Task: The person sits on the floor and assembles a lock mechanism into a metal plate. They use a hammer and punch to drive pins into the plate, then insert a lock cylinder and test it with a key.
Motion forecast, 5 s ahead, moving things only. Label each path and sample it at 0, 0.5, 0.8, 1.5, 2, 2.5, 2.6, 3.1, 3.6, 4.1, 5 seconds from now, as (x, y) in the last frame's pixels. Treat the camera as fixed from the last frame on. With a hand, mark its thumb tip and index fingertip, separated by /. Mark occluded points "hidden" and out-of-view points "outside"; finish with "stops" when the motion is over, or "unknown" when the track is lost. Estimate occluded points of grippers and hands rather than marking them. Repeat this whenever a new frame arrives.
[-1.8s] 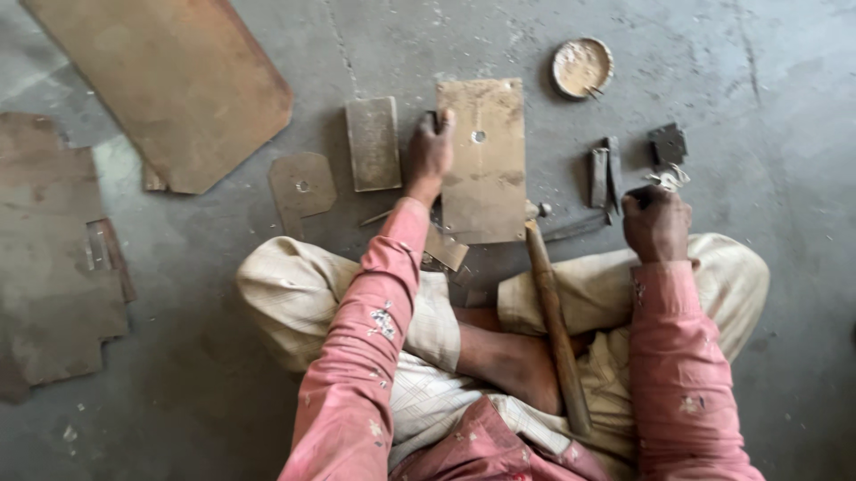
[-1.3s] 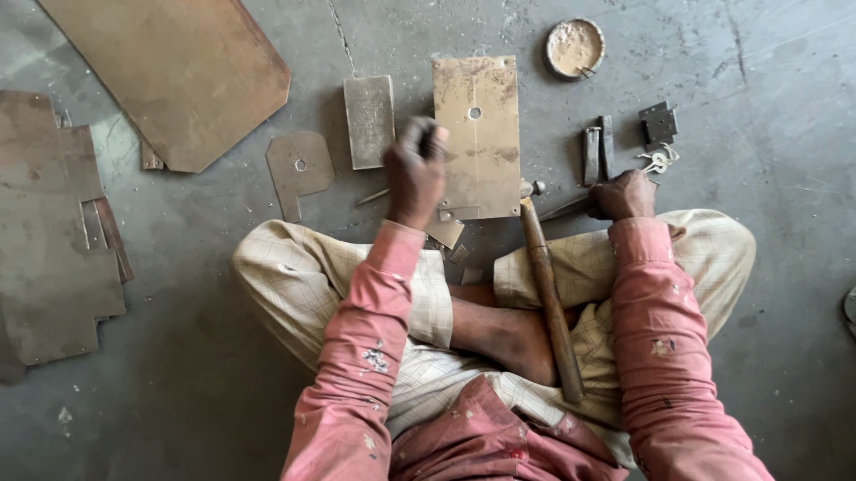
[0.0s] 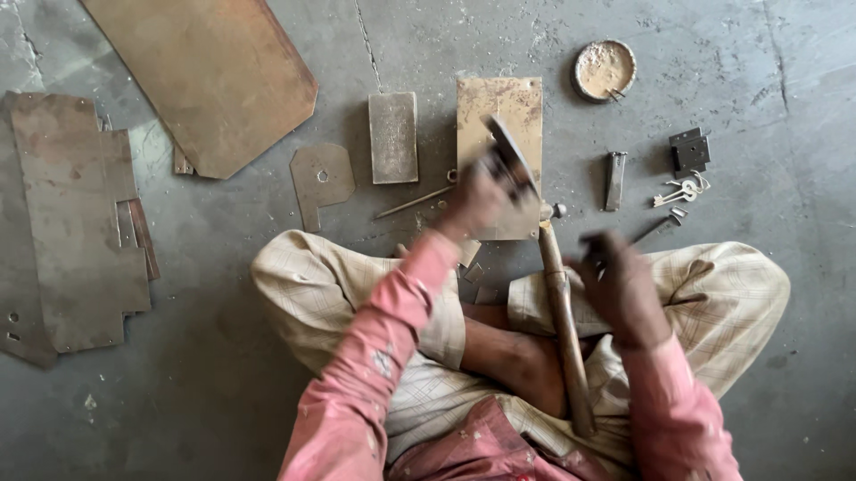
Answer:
wooden-handled ball-peen hammer: (563, 314) (599, 325) (634, 253) (586, 180) (616, 290) (595, 273) (592, 268) (594, 285) (571, 314) stops
dark steel chisel: (510, 155) (486, 73) (490, 75) (495, 87) (371, 135) (242, 180) (253, 189) (253, 268) (453, 164) (471, 146) (400, 119)
small tapered oval metal template: hidden hidden hidden hidden hidden hidden hidden (288, 269) (492, 188) (509, 167) (510, 149)
left hand: (525, 168)/(524, 162) (502, 83)/(497, 68) (504, 86)/(495, 69) (498, 93)/(496, 77) (395, 145)/(390, 144) (262, 191)/(241, 187) (269, 202)/(249, 196) (290, 276)/(267, 279) (479, 182)/(468, 177) (502, 165)/(492, 165) (424, 109)/(431, 120)
right hand: (564, 264)/(583, 242) (584, 316)/(587, 283) (615, 293)/(647, 234) (595, 228)/(610, 162) (607, 296)/(606, 283) (601, 274)/(618, 266) (598, 275)/(617, 268) (586, 283)/(614, 286) (496, 245)/(515, 151) (504, 206)/(516, 120) (509, 188)/(506, 105)

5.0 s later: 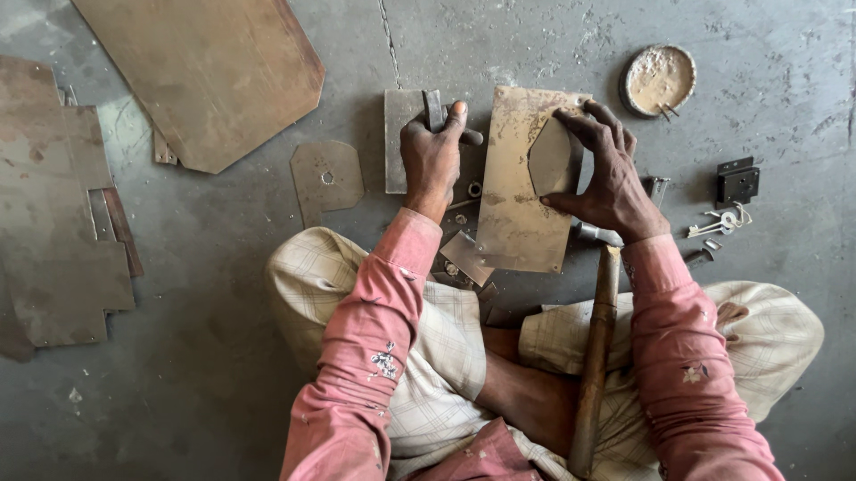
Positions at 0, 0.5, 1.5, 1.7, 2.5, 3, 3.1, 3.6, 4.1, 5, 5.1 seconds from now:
wooden-handled ball-peen hammer: (598, 345) (598, 345) (598, 345) (598, 345) (598, 345) (681, 358) (839, 381) (658, 340) (648, 357) (620, 287) (614, 259)
dark steel chisel: (433, 115) (436, 117) (429, 116) (426, 115) (523, 145) (538, 148) (537, 152) (490, 155) (417, 139) stops
small tapered oval metal template: (554, 159) (555, 162) (556, 163) (554, 161) (619, 170) stops
left hand: (462, 104)/(467, 116) (464, 107)/(468, 120) (458, 102)/(463, 127) (457, 102)/(461, 126) (537, 163)/(535, 142) (547, 169)/(552, 140) (550, 177)/(552, 153) (514, 160)/(501, 153) (515, 183)/(514, 163) (539, 219)/(510, 124) (536, 217)/(507, 125)
right hand: (548, 205)/(563, 115) (546, 208)/(563, 116) (550, 209)/(569, 118) (549, 210)/(569, 119) (613, 301)/(656, 270) (648, 389)/(679, 338) (705, 437)/(761, 409) (640, 386)/(666, 372) (618, 379)/(624, 366) (598, 325)/(647, 284) (593, 299)/(639, 257)

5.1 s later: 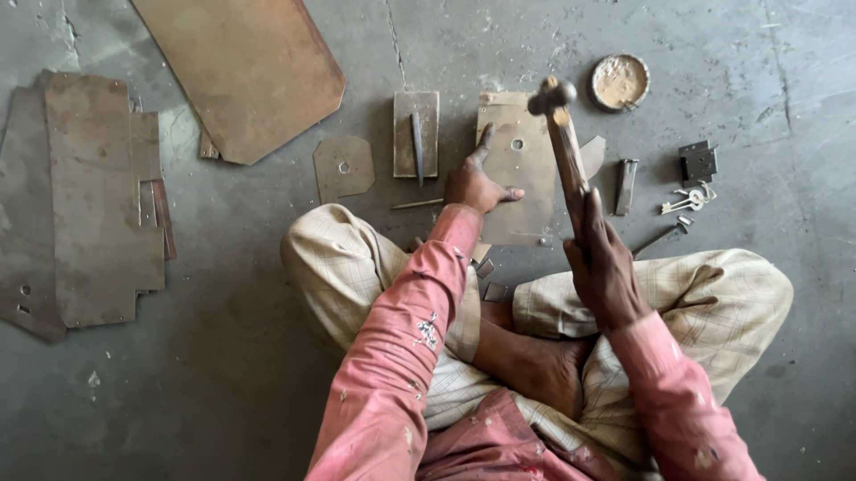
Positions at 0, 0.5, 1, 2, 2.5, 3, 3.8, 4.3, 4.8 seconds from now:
rectangular metal plate with hole: (516, 168) (514, 173) (513, 155) (521, 96) (519, 133) stops
wooden-handled ball-peen hammer: (576, 194) (557, 192) (550, 227) (591, 292) (598, 314) stops
left hand: (519, 198)/(487, 125) (522, 200)/(484, 127) (523, 191)/(482, 118) (541, 137)/(541, 94) (421, 127)/(417, 124) (450, 177)/(431, 162) (482, 190)/(473, 198) (488, 188)/(477, 189) (484, 177)/(478, 176)
right hand: (571, 244)/(596, 190) (555, 230)/(571, 175) (549, 267)/(565, 215) (589, 308)/(599, 267) (610, 291)/(623, 266) (542, 205)/(546, 184) outside outside (756, 210)/(807, 193)

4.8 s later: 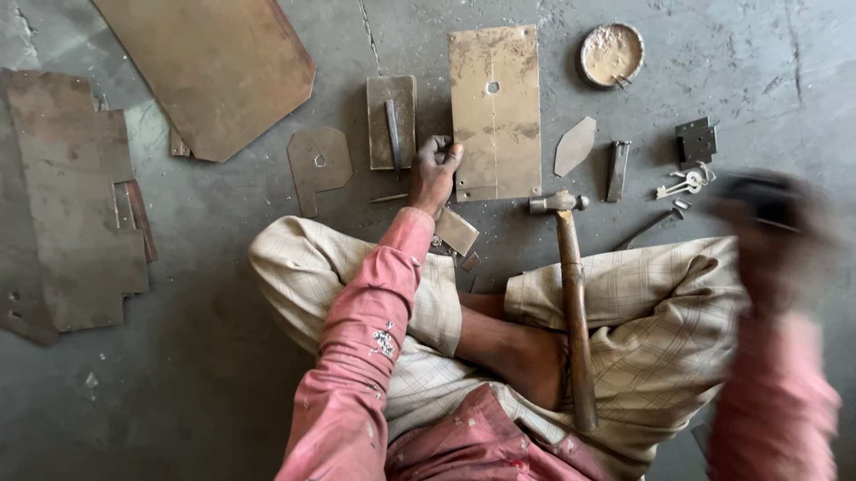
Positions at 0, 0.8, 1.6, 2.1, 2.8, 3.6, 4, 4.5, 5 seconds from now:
dark lock case with rounded flanges: (762, 200) (489, 144) (495, 151) (494, 148) (496, 138) (493, 141) stops
left hand: (460, 149)/(456, 147) (461, 159)/(458, 128) (463, 161)/(463, 127) (485, 179)/(475, 117) (487, 172)/(475, 113) (483, 173)/(475, 124) stops
right hand: (753, 200)/(815, 182) (521, 149)/(477, 131) (503, 183)/(498, 128) (506, 172)/(502, 123) (509, 162)/(507, 112) stops

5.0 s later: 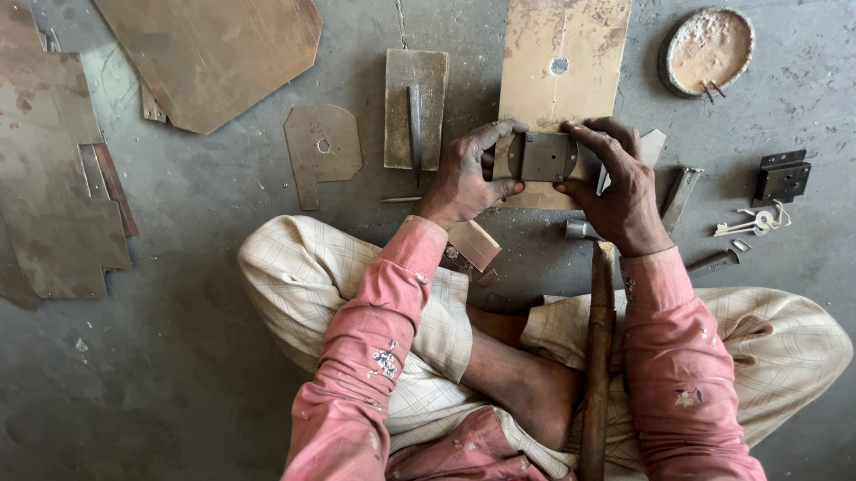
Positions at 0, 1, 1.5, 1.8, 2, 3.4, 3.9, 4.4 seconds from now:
dark lock case with rounded flanges: (543, 158) (544, 155) (545, 152) (544, 151) (546, 150) (547, 147) (553, 146) (558, 143)
thin marking pin: (718, 90) (718, 90) (718, 90) (718, 90) (718, 90) hidden hidden (681, 90)
left hand: (525, 190)/(526, 130) (528, 190)/(527, 124) (531, 159)/(483, 127) (537, 162)/(508, 130) (537, 161)/(523, 138) (540, 157)/(529, 136) (545, 157)/(532, 135) (549, 154)/(534, 132)
right hand: (555, 189)/(571, 127) (559, 190)/(573, 127) (559, 185)/(573, 122) (557, 185)/(572, 121) (557, 183)/(575, 118) (763, 16)/(769, 18) (773, 10)/(777, 10) (710, 65)/(704, 63)

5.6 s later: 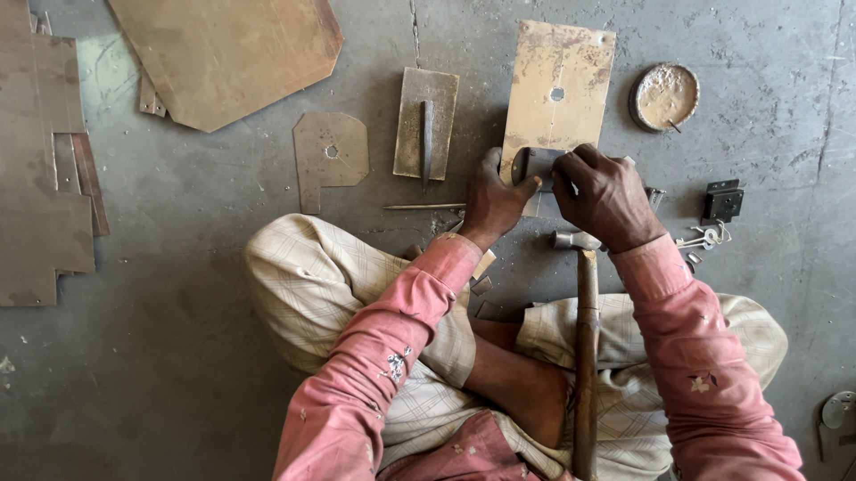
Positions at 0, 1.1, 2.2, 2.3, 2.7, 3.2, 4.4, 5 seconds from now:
thin marking pin: hidden hidden hidden hidden hidden (589, 161) (551, 162) hidden
right hand: (557, 174)/(559, 170) (557, 171)/(563, 168) (558, 168)/(569, 167) (558, 168)/(568, 165) (559, 169)/(575, 168) (605, 153)/(607, 162) (560, 161)/(559, 155) (523, 160)/(540, 163)

